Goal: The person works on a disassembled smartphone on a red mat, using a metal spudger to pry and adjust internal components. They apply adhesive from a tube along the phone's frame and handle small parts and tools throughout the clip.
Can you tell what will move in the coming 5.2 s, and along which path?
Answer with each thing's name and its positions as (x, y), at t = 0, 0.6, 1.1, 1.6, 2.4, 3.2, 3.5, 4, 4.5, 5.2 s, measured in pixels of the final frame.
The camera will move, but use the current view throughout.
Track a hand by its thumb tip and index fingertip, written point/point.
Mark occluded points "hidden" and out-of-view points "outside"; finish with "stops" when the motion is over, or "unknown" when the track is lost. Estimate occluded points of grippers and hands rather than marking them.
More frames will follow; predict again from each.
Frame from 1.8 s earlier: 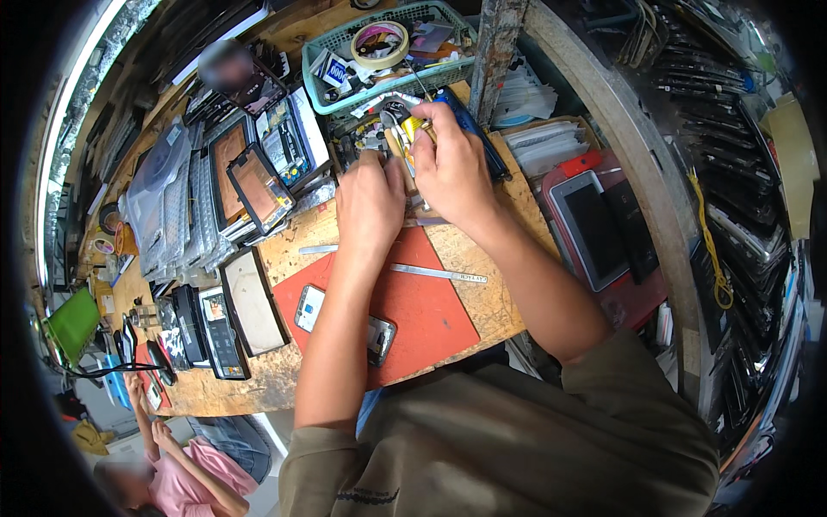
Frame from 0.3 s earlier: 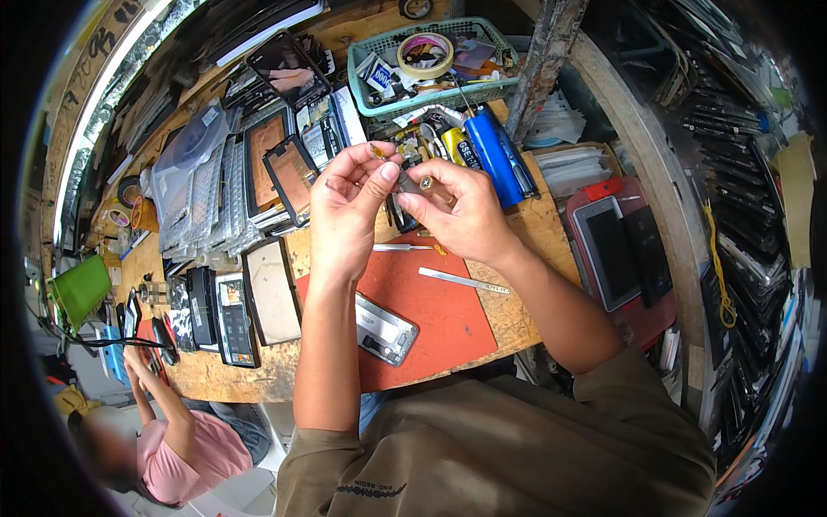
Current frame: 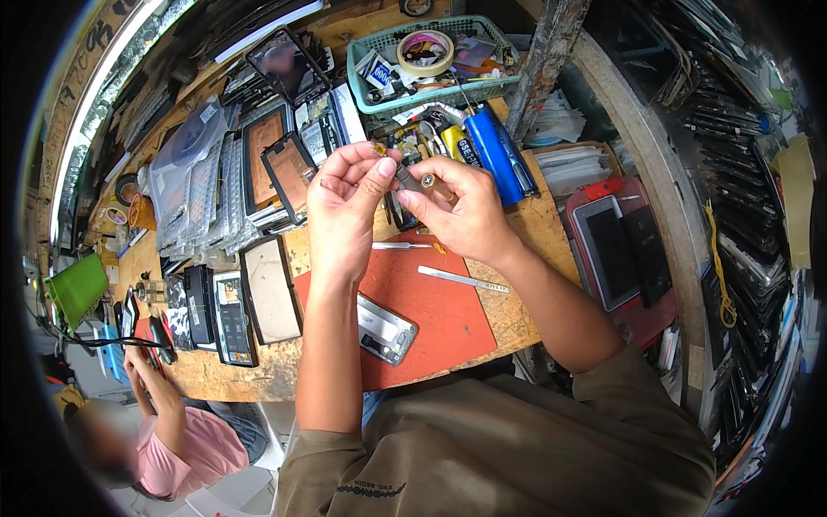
brass precision screwdriver: (437, 189) (427, 194) (427, 193) (432, 196) (451, 180) (449, 177) (454, 172) (459, 167) (463, 156) hidden
grey screwdriver with green cap: (410, 182) (403, 192) (411, 208) (400, 196) (427, 183) (425, 176) (426, 166) (430, 157) (446, 152) (448, 157)
left hand: (386, 164)/(378, 149) (392, 166)/(376, 150) (398, 171)/(373, 127) (376, 165)/(376, 156) (376, 165)/(381, 156) (374, 159)/(383, 147) (377, 156)/(386, 147) (395, 154)/(395, 147) (394, 151)/(400, 149) (386, 157)/(392, 148)
right hand: (401, 196)/(408, 185) (400, 202)/(398, 185) (404, 196)/(386, 188) (404, 208)/(397, 194) (415, 192)/(414, 173) (414, 186)/(414, 172) (419, 181)/(421, 167) (422, 174)/(424, 162) (432, 158)/(446, 152) (445, 162)/(458, 157)

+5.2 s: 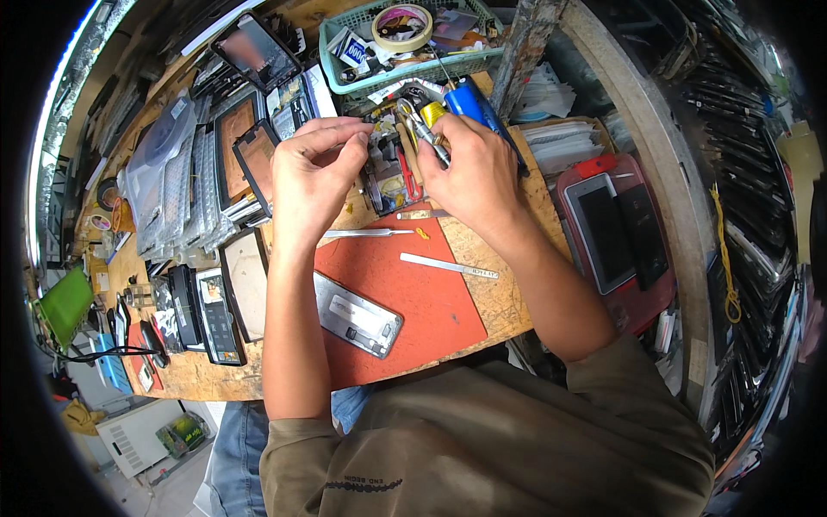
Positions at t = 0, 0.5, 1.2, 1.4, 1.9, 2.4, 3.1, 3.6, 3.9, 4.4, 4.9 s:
brass precision screwdriver: hidden hidden (414, 168) (352, 258) (350, 283) (350, 282) (380, 320) (395, 322) (397, 321) stops
grey screwdriver with green cap: (428, 136) (425, 137) (422, 169) stops
left hand: (360, 139)/(367, 129) (350, 125)/(347, 121) (297, 284)/(308, 291) (330, 306)/(324, 308) (340, 305)/(331, 304) (336, 304)/(331, 302) (376, 344)/(383, 290) (381, 340)/(382, 287) (361, 335)/(358, 302) (359, 333)/(362, 303) (366, 337)/(363, 301)
right hand: (425, 141)/(439, 135) (423, 151)/(437, 142) (406, 162)/(405, 154) (351, 255)/(344, 238) (351, 284)/(342, 267) (351, 282)/(341, 267) (402, 324)/(368, 309) (415, 329)/(398, 312) (406, 335)/(391, 316) (412, 325)/(399, 306) (405, 315)/(406, 311)

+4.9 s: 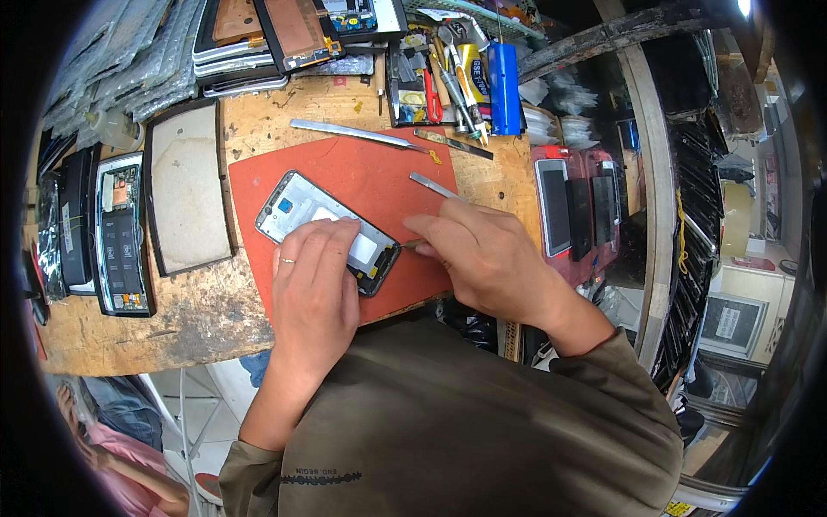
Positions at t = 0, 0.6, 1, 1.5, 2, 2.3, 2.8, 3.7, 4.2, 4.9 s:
disassembled smartphone frame: (326, 225) (328, 222) (329, 225) (326, 226) (318, 224) (318, 225) (319, 223) (365, 232) stops
brass precision screwdriver: (413, 243) (413, 246) (413, 247) hidden hidden hidden hidden (489, 127) (468, 143) (409, 193)
left hand: (334, 273)/(352, 222) (375, 274)/(374, 232) (385, 277)/(388, 234) (368, 281)/(380, 251) (359, 281)/(362, 254) (357, 279)/(361, 254) (357, 279)/(357, 255) (413, 176)/(423, 160) (415, 180)/(422, 165) (297, 269)/(283, 251)
right hand: (419, 242)/(427, 235) (420, 271)/(392, 221) (429, 240)/(404, 187) outside outside (414, 53)/(415, 51) (443, 43)/(444, 43) (450, 136)/(452, 148) (430, 153)/(434, 162) (416, 175)/(414, 164)

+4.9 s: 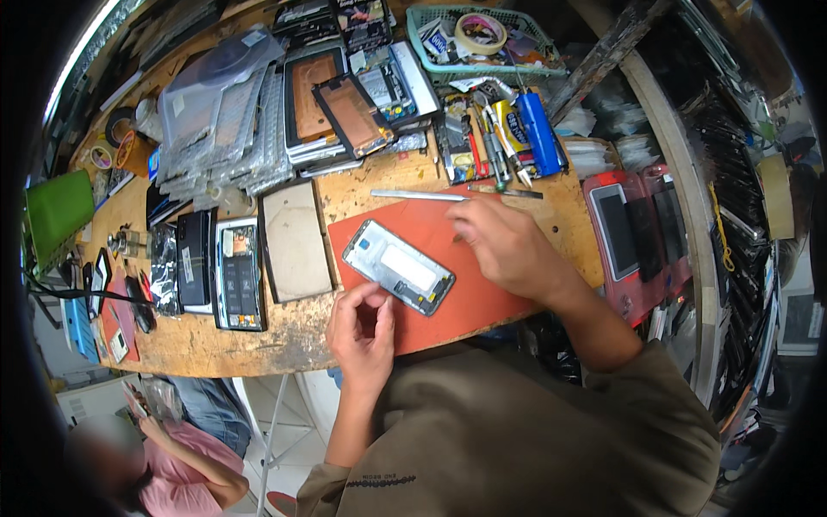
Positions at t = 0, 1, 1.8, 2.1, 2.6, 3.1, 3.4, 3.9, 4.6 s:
disassembled smartphone frame: (398, 268) (381, 279) (389, 269) (390, 271) (398, 268) (397, 263) (404, 271) (415, 290) (418, 284)
brass precision screwdriver: (460, 237) hidden hidden (437, 308) hidden hidden hidden hidden hidden
yellow adhesive tube: (512, 128) (512, 128) (512, 128) (512, 128) (512, 128) (512, 128) (505, 118) (493, 100) (446, 304)
left hand: (385, 302)/(373, 288) (408, 312)/(389, 271) (425, 328)/(402, 265) (426, 324)/(404, 269) (403, 324)/(400, 279) (398, 321)/(399, 279) (404, 312)/(414, 259) (398, 261)/(372, 257) (396, 345)/(403, 311)
right hand: (464, 222)/(460, 214) (433, 322)/(408, 303) (438, 329)/(424, 304) (437, 326)/(438, 311) (418, 328)/(419, 303) (428, 313)/(400, 283) (475, 114)/(482, 83) (496, 108)/(500, 95) (471, 291)/(465, 292)

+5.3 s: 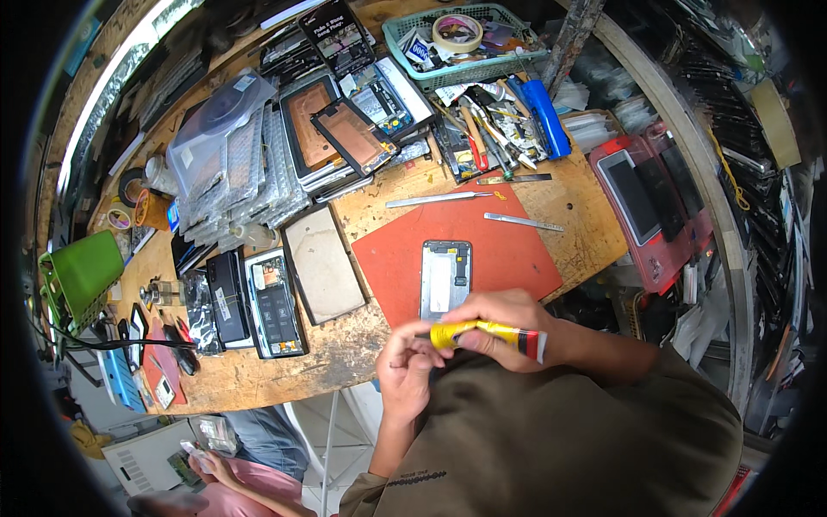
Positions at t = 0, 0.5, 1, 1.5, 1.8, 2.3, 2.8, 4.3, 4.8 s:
yellow adhesive tube: (488, 337) (512, 261) (508, 241) (470, 232) (458, 236) (449, 246) (456, 268) (489, 352) (510, 355)
small black tube cap: (421, 336) (374, 356) (425, 352) (386, 360) (415, 352) (421, 348) (377, 366) (418, 351) (414, 349)
left hand: (418, 346)/(431, 345) (370, 350)/(381, 353) (458, 349)/(421, 347) (402, 336)/(386, 351) (446, 344)/(415, 346) (448, 342)/(418, 342) (399, 341)/(386, 360) (419, 348)/(418, 347) (414, 347)/(414, 345)
right hand: (459, 342)/(448, 323) (481, 255)/(469, 245) (480, 231)/(472, 224) (447, 225)/(440, 222) (435, 230)/(434, 225) (434, 239)/(431, 229) (439, 261)/(434, 247) (471, 350)/(460, 326) (493, 349)/(483, 323)

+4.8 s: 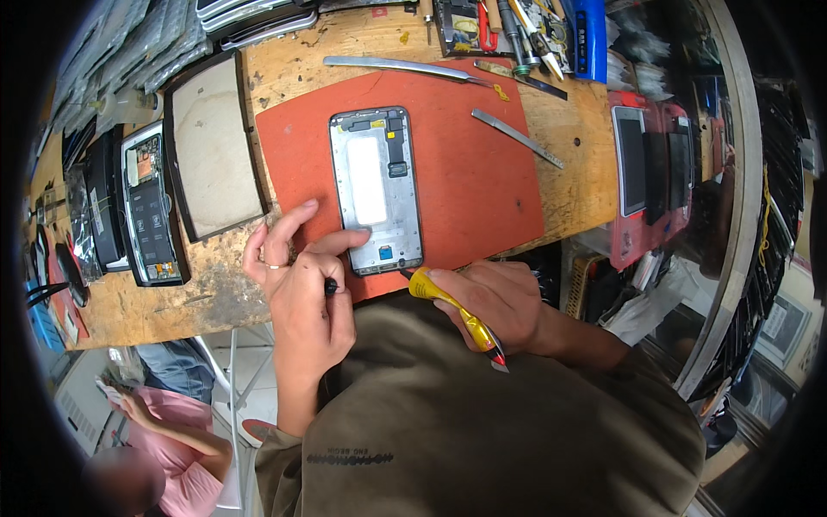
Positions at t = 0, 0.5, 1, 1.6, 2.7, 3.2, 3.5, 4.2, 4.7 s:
yellow adhesive tube: (459, 311) (470, 315) (563, 170) (433, 130) (465, 156) (466, 219) (471, 256) (463, 320) (496, 252)
small black tube cap: (331, 286) (326, 285) (257, 319) (316, 313) (378, 280) (381, 280) (381, 279) (372, 278) hidden
left hand: (330, 279)/(331, 283) (329, 282)/(328, 285) (295, 278)/(278, 305) (337, 286)/(321, 299) (374, 284)/(371, 275) (372, 280)/(372, 274) (371, 280)/(372, 272) (366, 281)/(362, 275) (260, 299)/(271, 285)
right hand: (437, 300)/(434, 267) (454, 300)/(454, 267) (528, 144)/(518, 115) (391, 120)/(389, 103) (446, 128)/(445, 109) (452, 189)/(450, 168) (457, 229)/(455, 208) (457, 299)/(455, 272) (460, 229)/(461, 205)

